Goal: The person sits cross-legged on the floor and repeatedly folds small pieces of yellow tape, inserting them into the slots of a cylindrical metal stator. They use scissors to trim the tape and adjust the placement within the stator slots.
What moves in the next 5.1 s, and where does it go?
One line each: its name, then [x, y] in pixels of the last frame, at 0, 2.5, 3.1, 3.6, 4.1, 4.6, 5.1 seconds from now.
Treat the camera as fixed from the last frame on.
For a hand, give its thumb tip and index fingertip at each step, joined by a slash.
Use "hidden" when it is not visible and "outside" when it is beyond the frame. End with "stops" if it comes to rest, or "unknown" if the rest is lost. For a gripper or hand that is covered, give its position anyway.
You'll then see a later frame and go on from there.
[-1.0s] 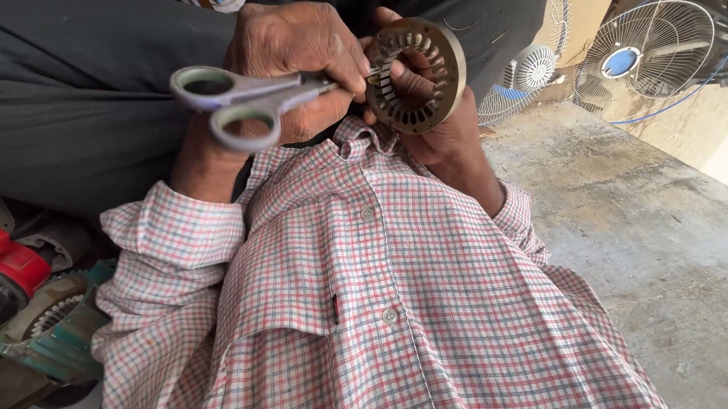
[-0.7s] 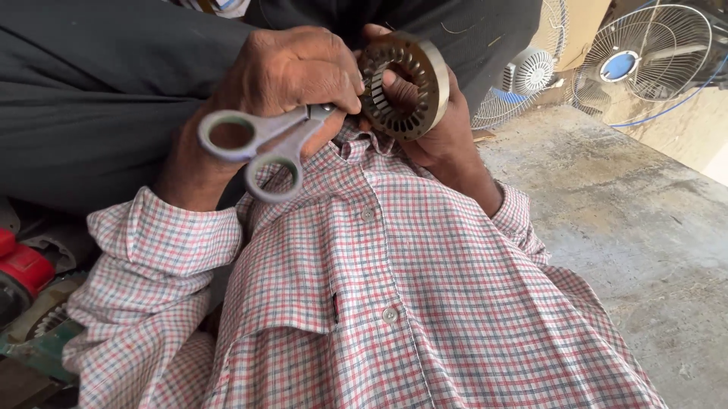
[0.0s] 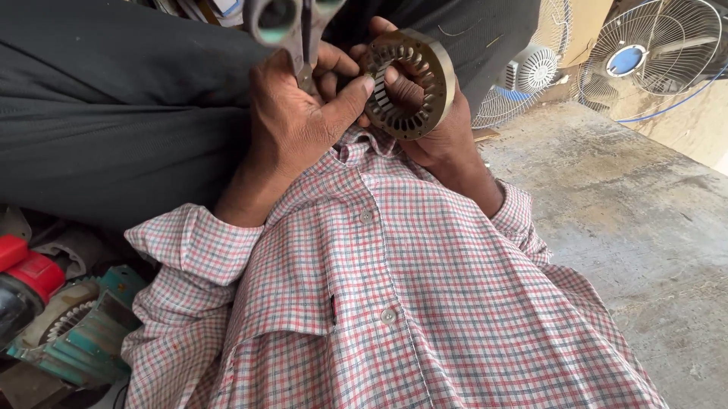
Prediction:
right hand: [394, 73]/[381, 26] outside outside outside outside [303, 24]/outside [359, 76]/outside

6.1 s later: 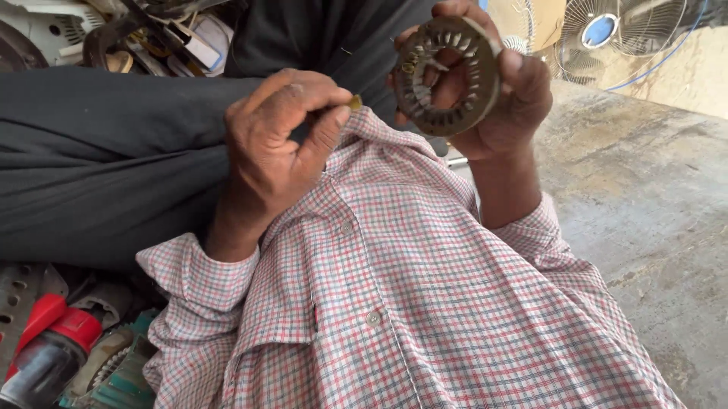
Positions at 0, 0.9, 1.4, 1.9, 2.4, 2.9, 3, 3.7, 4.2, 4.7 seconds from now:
slotted metal stator ring: [446, 76] [387, 74] [388, 61] [379, 68] [378, 53] [326, 52] [326, 53] [381, 53] [385, 41] [383, 70]
small yellow tape piece: [354, 102] [345, 78] [339, 64] [338, 61] hidden hidden hidden [336, 58] [337, 35] [337, 70]
left hand: [344, 103]/[338, 95] [336, 80]/[343, 66] [337, 89]/[321, 40] [330, 69]/[324, 58] [327, 86]/[307, 48] [338, 117]/[314, 74] [342, 122]/[316, 76] [363, 134]/[303, 62] [367, 113]/[324, 65] [369, 133]/[340, 85]
right hand: [513, 67]/[441, 14] [440, 63]/[384, 15] [447, 58]/outside [434, 64]/outside [438, 50]/outside [363, 54]/outside [360, 58]/outside [371, 53]/[363, 5] [369, 40]/outside [367, 65]/[356, 8]

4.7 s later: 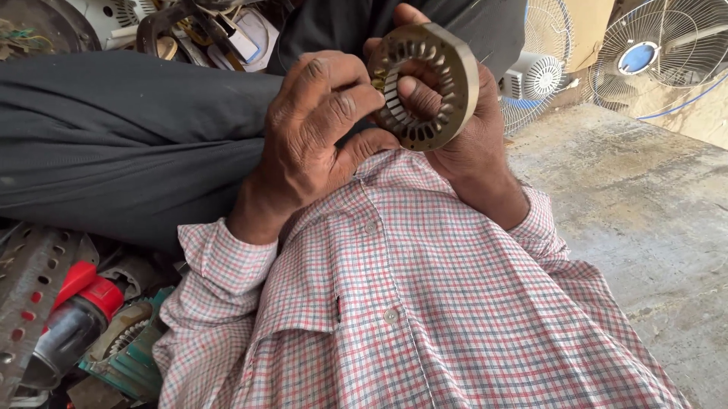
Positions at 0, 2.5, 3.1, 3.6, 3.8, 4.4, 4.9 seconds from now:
slotted metal stator ring: [422, 86] [415, 120] [421, 114] [422, 115] [418, 126] [407, 112] [411, 105]
gray-handled scissors: hidden hidden [281, 105] [302, 133] [316, 134] [302, 89] [303, 97]
small yellow tape piece: [379, 83] [377, 128] [384, 115] hidden hidden hidden hidden
left hand: [402, 145]/[380, 97] outside [346, 98]/[336, 91] [363, 115]/[352, 114] [369, 118]/[361, 116] [357, 86]/[354, 90] [369, 93]/[360, 91]
right hand: [408, 80]/[404, 26] [405, 104]/[387, 66] [415, 101]/[405, 61] [416, 104]/[407, 64] [409, 110]/[406, 75] [402, 103]/[399, 59] [401, 98]/[391, 78]

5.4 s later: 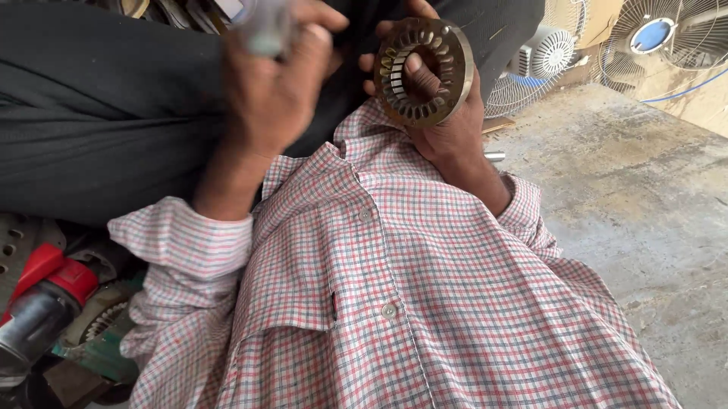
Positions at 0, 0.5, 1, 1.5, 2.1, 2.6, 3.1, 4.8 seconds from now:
slotted metal stator ring: [423, 72] [420, 76] [428, 77] [429, 76] [360, 89] [364, 90] [444, 88] [448, 64]
gray-handled scissors: [268, 25] [318, 29] [369, 107] [369, 102] [235, 149] [268, 195] [284, 140] [396, 166]
left hand: [318, 32]/[328, 30] [386, 52]/[379, 50] [382, 90]/[383, 61] [371, 82]/[392, 58] [350, 116]/[299, 120] [365, 130]/[297, 153] [392, 112]/[353, 128] [392, 97]/[377, 105]
right hand: [417, 66]/[418, 10] [405, 66]/[401, 35] [378, 76]/[389, 33] [429, 55]/[408, 11] [418, 61]/[404, 57] [424, 72]/[408, 61] [431, 60]/[415, 50] [429, 45]/[409, 24]

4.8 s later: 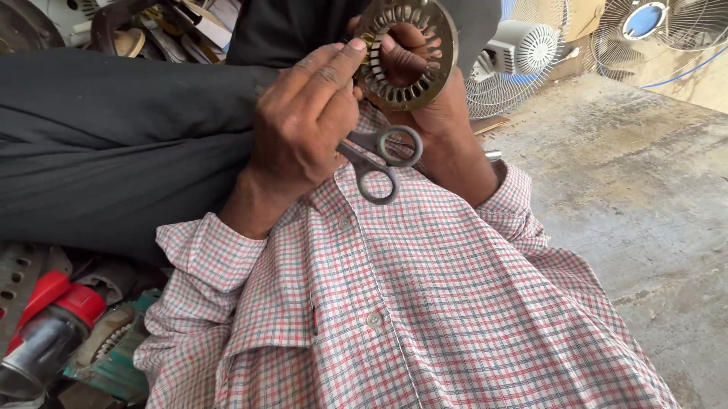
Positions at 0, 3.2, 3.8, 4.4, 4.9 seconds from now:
slotted metal stator ring: [405, 51] [355, 129] stops
small yellow tape piece: hidden hidden outside [360, 55] [346, 73]
right hand: [388, 37]/[369, 20] outside outside [376, 65]/[379, 42] [362, 74]/[360, 65]

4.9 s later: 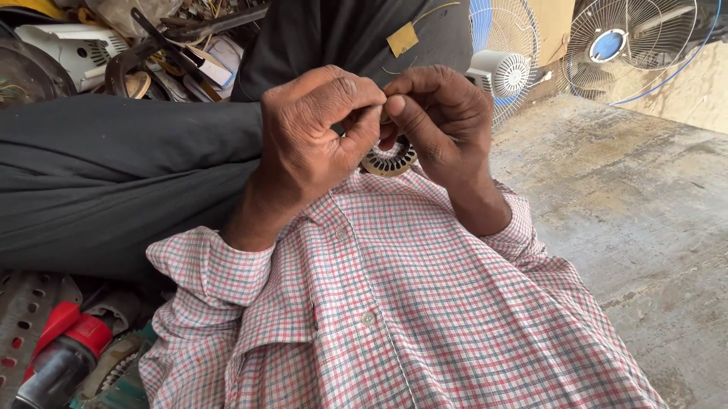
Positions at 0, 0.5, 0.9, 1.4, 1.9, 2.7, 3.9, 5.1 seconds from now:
small yellow tape piece: [383, 101] [371, 116] [371, 114] [369, 118] [363, 120] [378, 179] hidden [388, 122]
left hand: [379, 100]/[379, 94] [368, 108]/[363, 103] [364, 114]/[361, 107] [364, 122]/[359, 114] [365, 129]/[351, 116] [368, 177]/[367, 181] outside [382, 122]/[379, 116]
right hand: [396, 101]/[393, 94] [382, 108]/[379, 100] [384, 114]/[379, 103] [384, 119]/[381, 118] [375, 120]/[375, 117] [384, 186]/[391, 174] outside [402, 120]/[399, 107]

